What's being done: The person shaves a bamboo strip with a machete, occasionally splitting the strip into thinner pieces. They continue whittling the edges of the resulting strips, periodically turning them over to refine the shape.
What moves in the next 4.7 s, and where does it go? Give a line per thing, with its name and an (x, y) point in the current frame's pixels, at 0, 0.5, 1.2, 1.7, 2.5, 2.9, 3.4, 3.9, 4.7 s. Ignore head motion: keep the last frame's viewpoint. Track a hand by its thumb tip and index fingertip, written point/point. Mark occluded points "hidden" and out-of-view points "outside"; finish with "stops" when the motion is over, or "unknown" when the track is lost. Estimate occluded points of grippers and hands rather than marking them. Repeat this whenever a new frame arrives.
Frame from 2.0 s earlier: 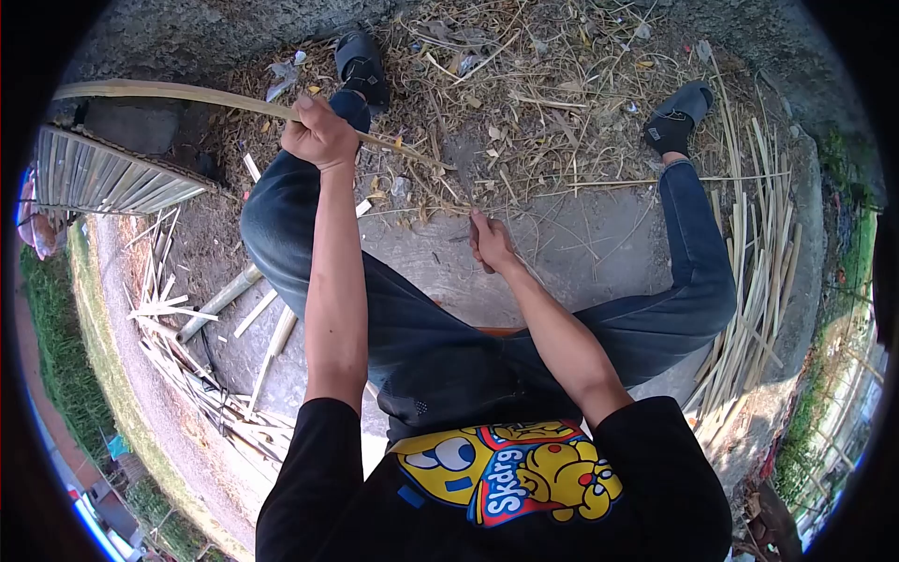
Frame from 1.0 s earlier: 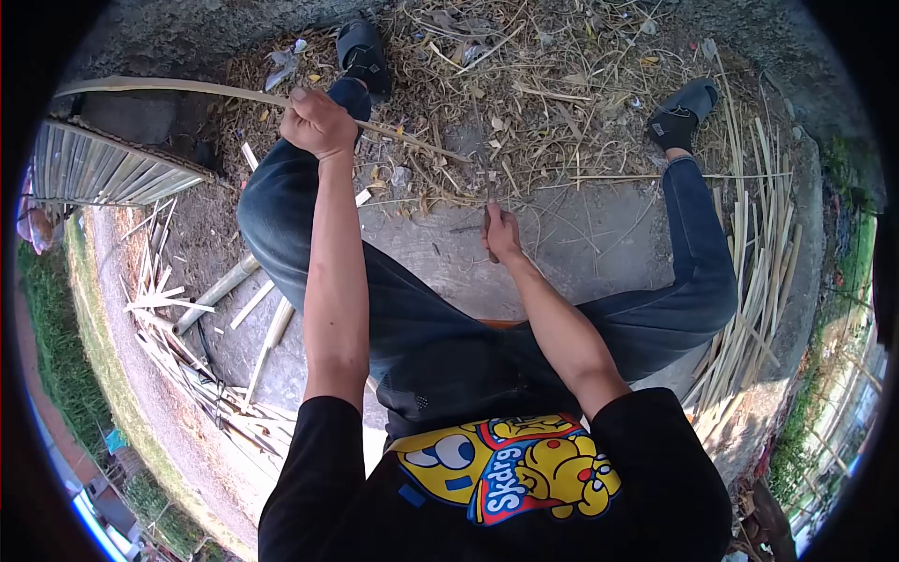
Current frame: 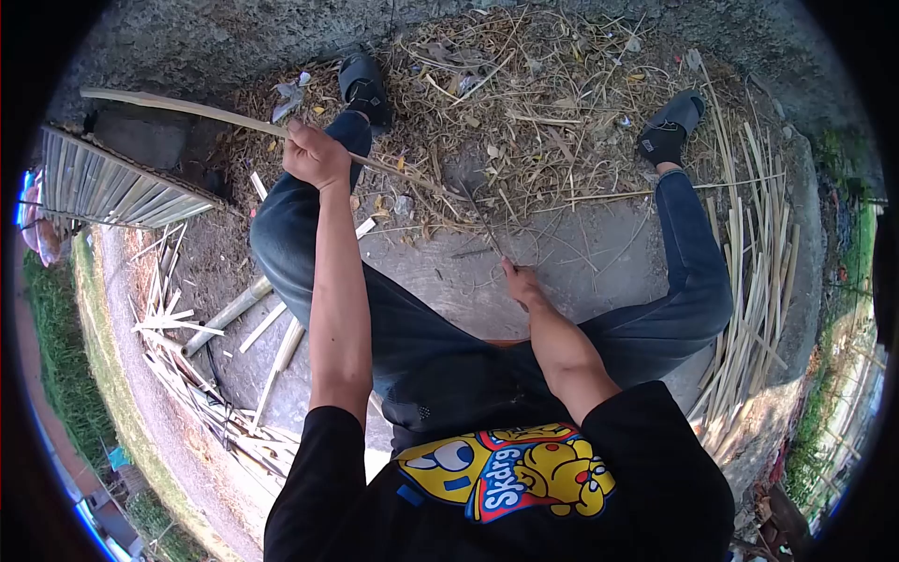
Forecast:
machete with wooden handle: (487, 230) (504, 182) (489, 169) (342, 163) (344, 167) (596, 136) (542, 171) (384, 157) (382, 144)
wide bamboo strip: (285, 133) (286, 129) (249, 185) (304, 285) (297, 284) (270, 312) (212, 264) (249, 316) (262, 338)
left hand: (287, 113)/(315, 131) (302, 114)/(331, 128) (185, 173)/(226, 184) (179, 396)/(208, 397) (179, 424)/(200, 416) (183, 459)/(196, 448) (143, 329)/(163, 304) (182, 317)/(217, 297) (192, 453)/(221, 397)
right hand: (503, 251)/(512, 270) (514, 203)/(504, 232) (500, 190)/(493, 222) (412, 224)/(438, 225) (420, 225)/(451, 228) (596, 155)/(594, 183) (513, 233)/(511, 241) (459, 290)/(466, 289) (448, 211)/(476, 213)

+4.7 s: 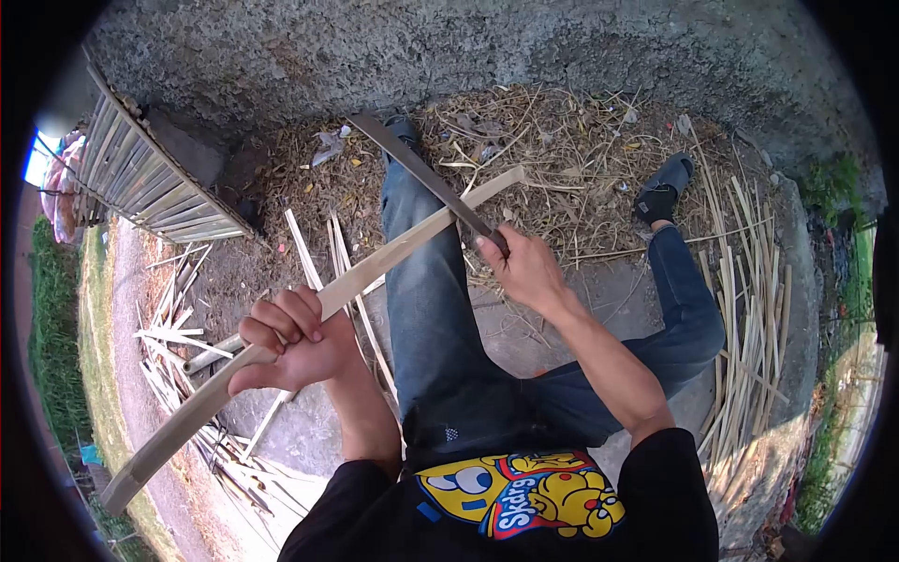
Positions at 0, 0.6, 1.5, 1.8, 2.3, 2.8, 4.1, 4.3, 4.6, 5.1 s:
machete with wooden handle: (433, 183) (428, 170) (325, 218) (624, 199) (316, 217) (349, 206) (318, 266) (438, 195) (339, 255) (614, 229)
wide bamboo strip: (326, 302) (332, 273) (330, 296) (228, 278) (304, 294) (288, 296) (295, 329) (276, 347) (295, 328) (252, 310)
left hand: (220, 397)/(271, 349) (218, 368)/(274, 321) (213, 411)/(269, 356) (134, 514)/(142, 485) (154, 433)/(199, 392) (147, 448)/(184, 418) (152, 471)/(196, 433) (140, 474)/(179, 445) (148, 449)/(186, 420) (132, 488)/(147, 470)
right hand: (480, 238)/(500, 245) (485, 251)/(502, 255) (438, 295)/(470, 277) (624, 202)/(620, 227) (426, 297)/(462, 281) (450, 278)/(480, 263) (422, 326)/(455, 310) (490, 247)/(514, 252) (451, 292)/(479, 279) (616, 234)/(611, 263)

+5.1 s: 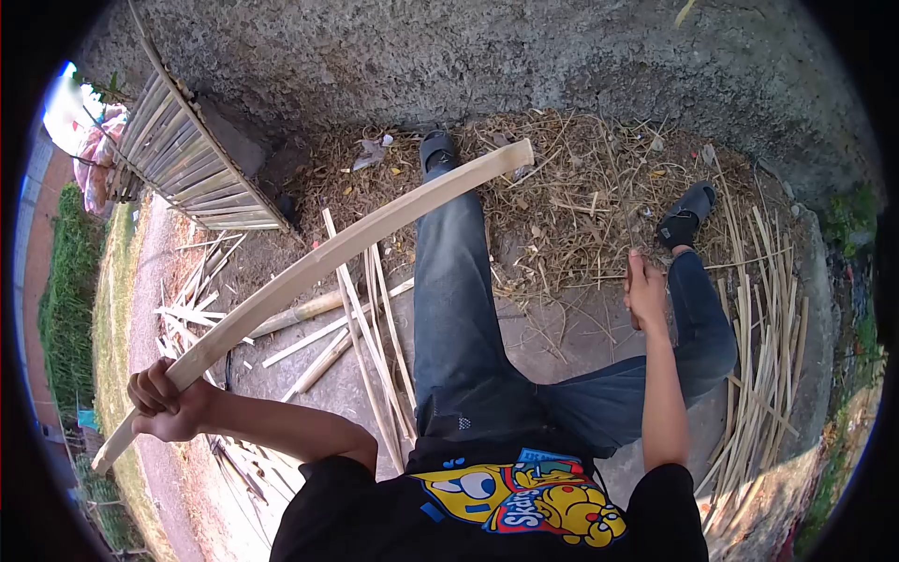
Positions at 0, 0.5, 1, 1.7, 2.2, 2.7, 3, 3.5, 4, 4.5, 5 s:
machete with wooden handle: (632, 242) (606, 242) (778, 364) (745, 355) (743, 354) (590, 179) (548, 192) (408, 285) (529, 152) (573, 157) (571, 173)
wide bamboo strip: (288, 284) (203, 282) (353, 301) (364, 323) stops
narrow bamboo strip: hidden hidden (766, 391) (748, 377) (740, 353) (582, 167) (415, 188) (473, 207) (494, 227) (500, 230) (507, 237)
long thin bamboo strip: hidden hidden hidden hidden hidden (725, 149) (581, 148) stops
left hand: (131, 428)/(153, 411) (111, 446)/(127, 406) (377, 326)/(352, 321) (377, 316)/(365, 317) (390, 214)/(392, 203) (534, 287)/(511, 258) (390, 301)/(419, 321) (433, 316)/(438, 339) (413, 337)/(417, 353) (448, 481)/(511, 466) outside/(509, 556)
right hand: (634, 247)/(628, 275) (601, 278)/(597, 295) (734, 376)/(737, 377) (718, 337)/(720, 338) (686, 339)/(702, 344) (522, 295)/(539, 282) (528, 302)/(544, 303) (474, 314)/(501, 293) (527, 199)/(551, 216) (516, 208)/(534, 208) (519, 218)/(539, 216)

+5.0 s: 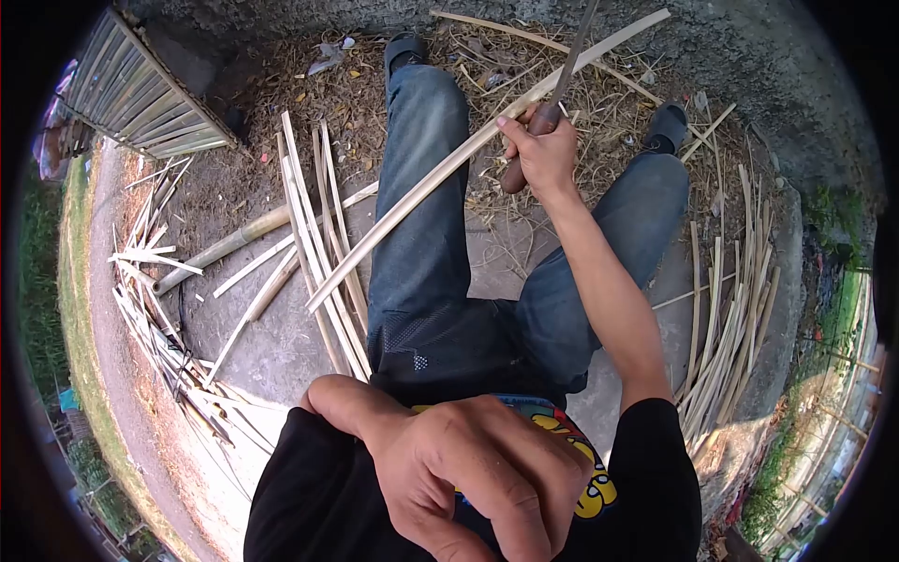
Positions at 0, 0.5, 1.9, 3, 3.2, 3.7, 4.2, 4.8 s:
machete with wooden handle: (567, 73) (567, 77) (571, 79) (589, 65) (589, 65) (637, 74) (609, 15) (518, 33)
narrow bamboo strip: (485, 133) (482, 142) (484, 144) (504, 123) (501, 120) (537, 117) (527, 47) (404, 169)
left hand: outside (494, 542)/(517, 522) outside (469, 142)/(460, 116) (495, 129)/(484, 116) (276, 180)/(274, 187) (415, 156)/(411, 132) (328, 252)/(324, 243)
right hand: (499, 116)/(523, 116) (500, 120)/(523, 119) (502, 123)/(525, 124) (505, 119)/(531, 115) (505, 118)/(529, 114) (557, 101)/(581, 105) (505, 69)/(531, 79) (526, 87)/(548, 117)

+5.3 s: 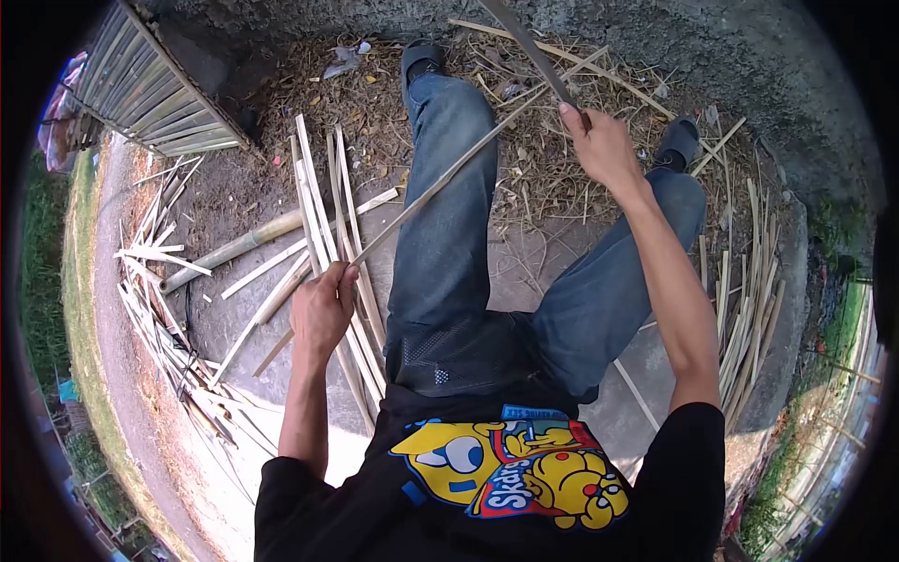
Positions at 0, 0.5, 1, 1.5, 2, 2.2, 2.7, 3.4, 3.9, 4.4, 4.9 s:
machete with wooden handle: (539, 62) (576, 56) (566, 61) (623, 95) (605, 83) (493, 106) (446, 97) (656, 91) (446, 84) (393, 151) (408, 157)
narrow bamboo strip: (433, 190) (427, 158) (150, 179) (393, 163) (444, 163) (435, 156) (436, 155) (323, 197) (445, 162) (437, 172) (462, 169)
left hand: (353, 261)/(347, 269) (327, 271)/(323, 279) (195, 181)/(219, 163) (462, 136)/(481, 130) (365, 216)/(352, 221) (401, 204)/(402, 222) (404, 204)/(402, 234) (279, 300)/(284, 319) (406, 204)/(406, 206) (404, 209)/(400, 205) (408, 215)/(405, 209)
right hand: (553, 108)/(571, 139) (585, 104)/(598, 136) (527, 126)/(544, 145) (535, 101)/(558, 104) (553, 104)/(564, 110) (498, 159)/(531, 172) (485, 145)/(525, 148) (647, 84)/(640, 110) (496, 150)/(511, 159) (462, 190)/(503, 180) (488, 182)/(523, 176)

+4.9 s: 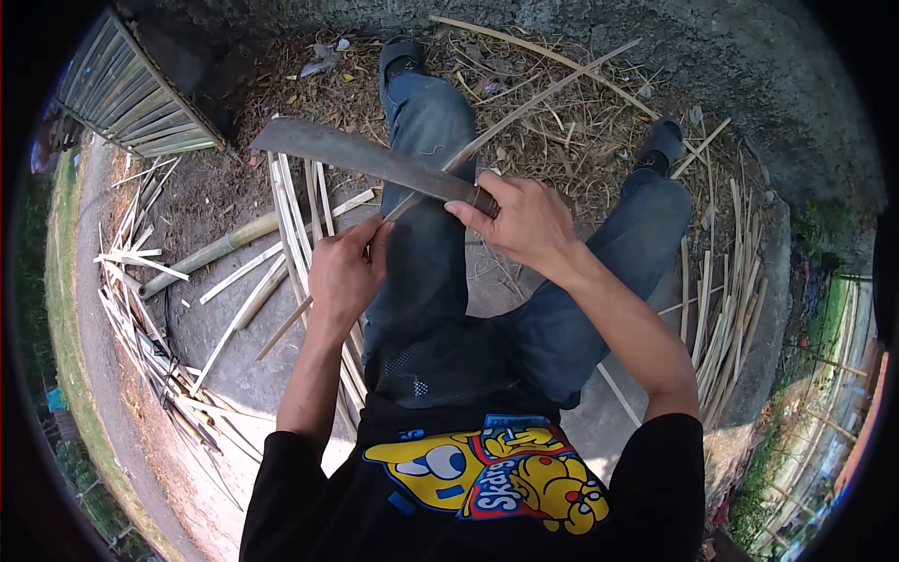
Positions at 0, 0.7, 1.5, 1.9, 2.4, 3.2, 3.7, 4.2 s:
machete with wooden handle: (382, 164) (379, 153) (670, 79) (656, 71) (561, 49) (578, 38) (415, 105) (395, 127)
narrow bamboo strip: (438, 176) (443, 161) (373, 148) (154, 99) (174, 15) (399, 151) (413, 154) (423, 172)
left hand: (382, 225)/(379, 218) (391, 224)/(386, 229) (269, 309)/(276, 308) (216, 153)/(245, 147) outside (355, 178)/(346, 186) (388, 180)/(386, 180) (398, 195)/(395, 184)
right hand: (465, 191)/(502, 183) (458, 204)/(495, 196) (665, 77)/(658, 109) (586, 109)/(599, 117) (473, 116)/(486, 112) (586, 106)/(613, 100) (462, 179)/(486, 189) (466, 177)/(496, 177)

